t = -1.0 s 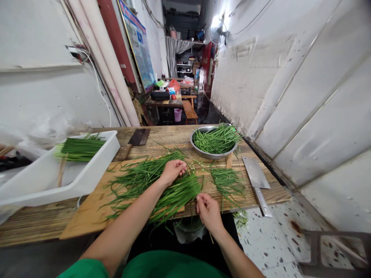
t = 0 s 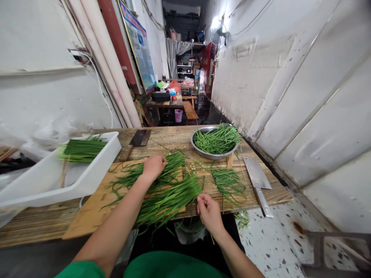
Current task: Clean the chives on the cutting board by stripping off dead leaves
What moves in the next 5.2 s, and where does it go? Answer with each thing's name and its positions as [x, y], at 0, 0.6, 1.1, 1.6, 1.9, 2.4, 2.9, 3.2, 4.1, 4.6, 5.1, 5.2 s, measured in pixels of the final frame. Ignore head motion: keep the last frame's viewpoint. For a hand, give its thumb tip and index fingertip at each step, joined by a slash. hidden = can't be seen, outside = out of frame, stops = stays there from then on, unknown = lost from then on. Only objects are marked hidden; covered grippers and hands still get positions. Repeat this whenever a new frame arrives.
left hand: [166, 162]/[165, 165] [184, 167]/[186, 168] [185, 167]/[185, 168] [185, 168]/[186, 169] [185, 169]/[186, 169] [175, 163]/[176, 163] [170, 161]/[170, 159] [171, 161]/[170, 162] [179, 162]/[182, 163] [182, 163]/[184, 167] stops

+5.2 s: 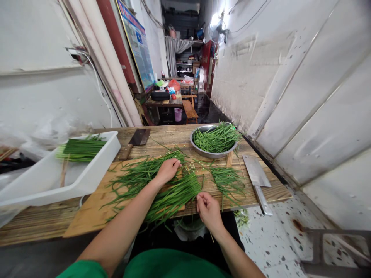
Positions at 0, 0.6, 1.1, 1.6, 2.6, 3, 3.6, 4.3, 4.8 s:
left hand: [180, 162]/[181, 167] [182, 167]/[184, 168] [183, 167]/[186, 167] [183, 166]/[184, 168] [183, 166]/[185, 167] [183, 166]/[186, 166] [171, 159]/[172, 159] [175, 161]/[178, 160] [180, 166]/[185, 163]

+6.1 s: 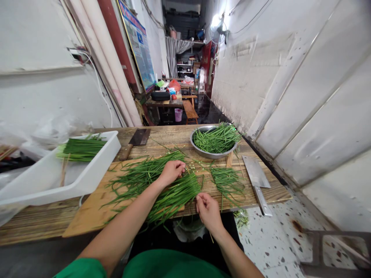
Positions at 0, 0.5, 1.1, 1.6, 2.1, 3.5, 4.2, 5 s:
left hand: [186, 166]/[186, 170] [185, 166]/[186, 171] [178, 165]/[180, 167] [171, 158]/[170, 159] [173, 153]/[172, 154] [186, 166]/[186, 167] [184, 167]/[186, 168] [183, 173]/[186, 170]

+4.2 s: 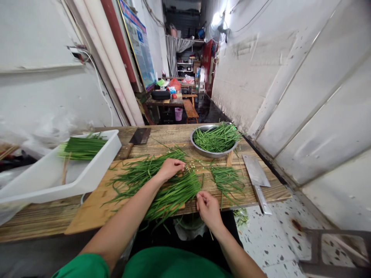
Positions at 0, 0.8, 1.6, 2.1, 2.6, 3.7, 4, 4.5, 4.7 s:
left hand: [185, 166]/[186, 167] [183, 172]/[187, 169] [171, 152]/[172, 151] [173, 162]/[172, 162] [175, 159]/[176, 160] [184, 166]/[186, 166] stops

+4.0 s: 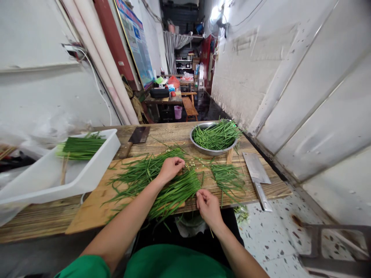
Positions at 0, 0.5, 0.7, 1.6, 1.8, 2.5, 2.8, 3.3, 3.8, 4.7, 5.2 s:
left hand: [184, 164]/[185, 165] [184, 164]/[186, 164] [184, 164]/[185, 164] [184, 164]/[186, 165] [187, 171]/[189, 172] [173, 163]/[172, 160] [174, 162]/[174, 161] [179, 163]/[182, 163] [182, 163]/[184, 163] [183, 165]/[183, 171] [180, 169]/[184, 166]

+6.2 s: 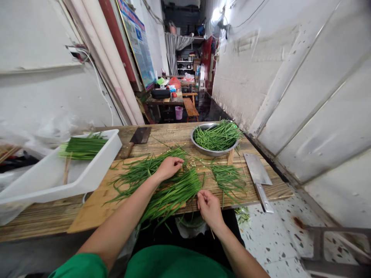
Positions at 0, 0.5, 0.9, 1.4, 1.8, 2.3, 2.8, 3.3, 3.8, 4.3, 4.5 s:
aligned bunch of green chives: [177, 191] [177, 191] [177, 191] [178, 192] [178, 193] [178, 193] [173, 194] [172, 194] [173, 194] [171, 198] [171, 198]
left hand: [182, 165]/[185, 164] [185, 165]/[186, 166] [185, 164]/[186, 165] [184, 164]/[185, 165] [184, 164]/[186, 166] [186, 173]/[190, 173] [169, 168]/[169, 168] [173, 159]/[174, 161] [177, 154]/[177, 155] [179, 156]/[181, 159] [160, 139]/[163, 142]

